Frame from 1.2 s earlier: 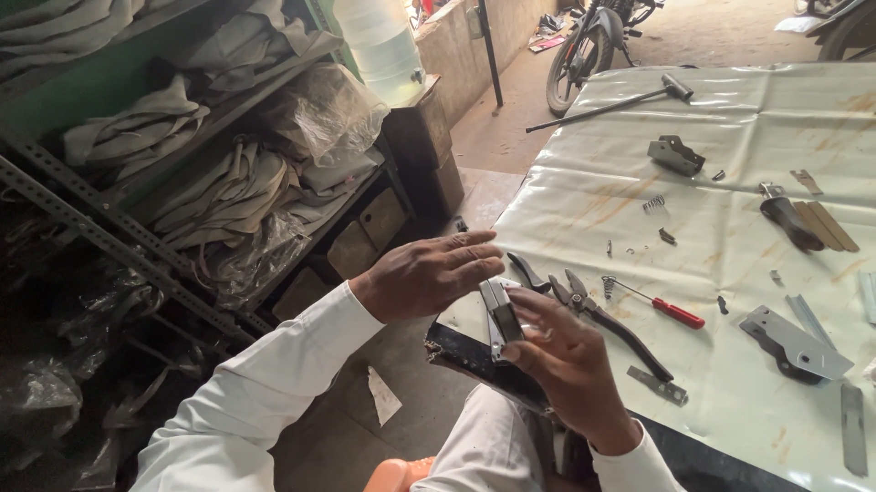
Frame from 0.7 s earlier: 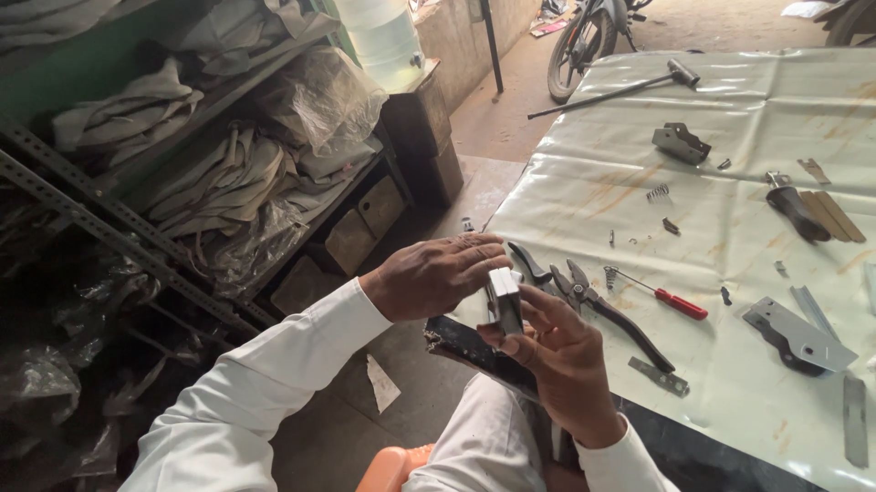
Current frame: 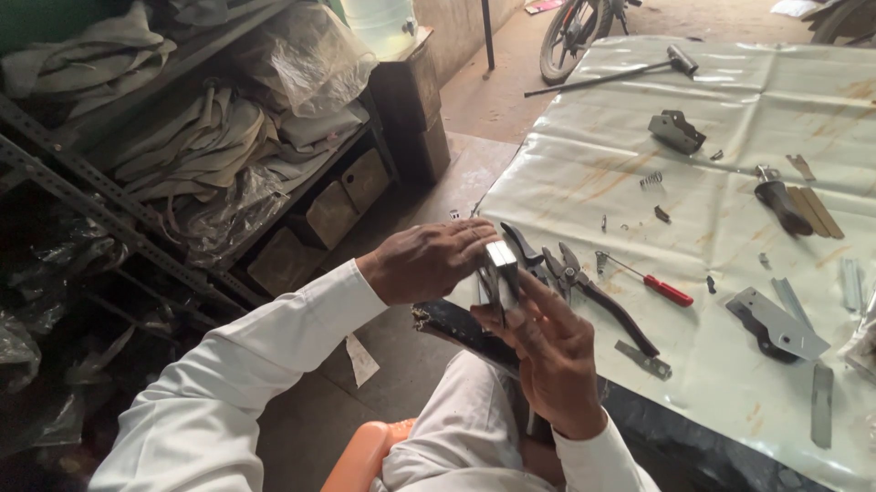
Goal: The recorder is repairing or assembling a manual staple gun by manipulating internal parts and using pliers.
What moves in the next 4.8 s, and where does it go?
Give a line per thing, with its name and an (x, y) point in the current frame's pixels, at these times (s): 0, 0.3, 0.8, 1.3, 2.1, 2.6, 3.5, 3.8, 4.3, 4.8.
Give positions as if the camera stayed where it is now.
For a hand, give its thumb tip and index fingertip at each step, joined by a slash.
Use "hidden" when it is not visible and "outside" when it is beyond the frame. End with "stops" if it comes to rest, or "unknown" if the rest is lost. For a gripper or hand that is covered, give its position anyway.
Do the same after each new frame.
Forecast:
metal staple gun body: (501, 280) (492, 273) (454, 275) (442, 261) (481, 255) (492, 251) stops
dark-handled pliers: (591, 295) (591, 295) (591, 295) (591, 295) (569, 315) (543, 316) (539, 316) (539, 317) (548, 321) (534, 319)
left hand: (463, 260)/(498, 240) (476, 272)/(480, 220) (405, 282)/(463, 294) (411, 252)/(418, 250) (464, 254)/(467, 254) (475, 248)/(479, 248) stops
right hand: (516, 314)/(511, 269) (524, 298)/(503, 260) (488, 299)/(464, 268) (562, 316)/(608, 285) (567, 345)/(570, 312) (532, 350)/(544, 322) (532, 348)/(539, 321) (526, 352)/(532, 327) stops

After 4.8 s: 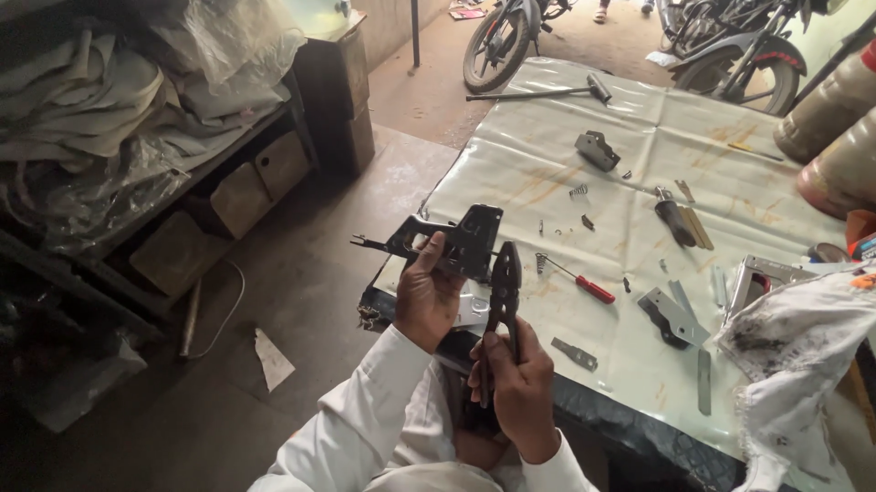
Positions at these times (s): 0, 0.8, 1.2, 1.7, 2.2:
metal staple gun body: (454, 242) (435, 246) (444, 250) (425, 224) (491, 183)
dark-handled pliers: (501, 307) (544, 292) stops
left hand: (435, 237)/(440, 237) (410, 226)/(435, 230) (422, 230)/(452, 237) (399, 202)/(418, 208) (491, 167)/(485, 172)
right hand: (497, 337)/(497, 316) (489, 307)/(506, 286) (471, 305)/(461, 271) (543, 289)/(547, 274) (599, 209)/(604, 197)

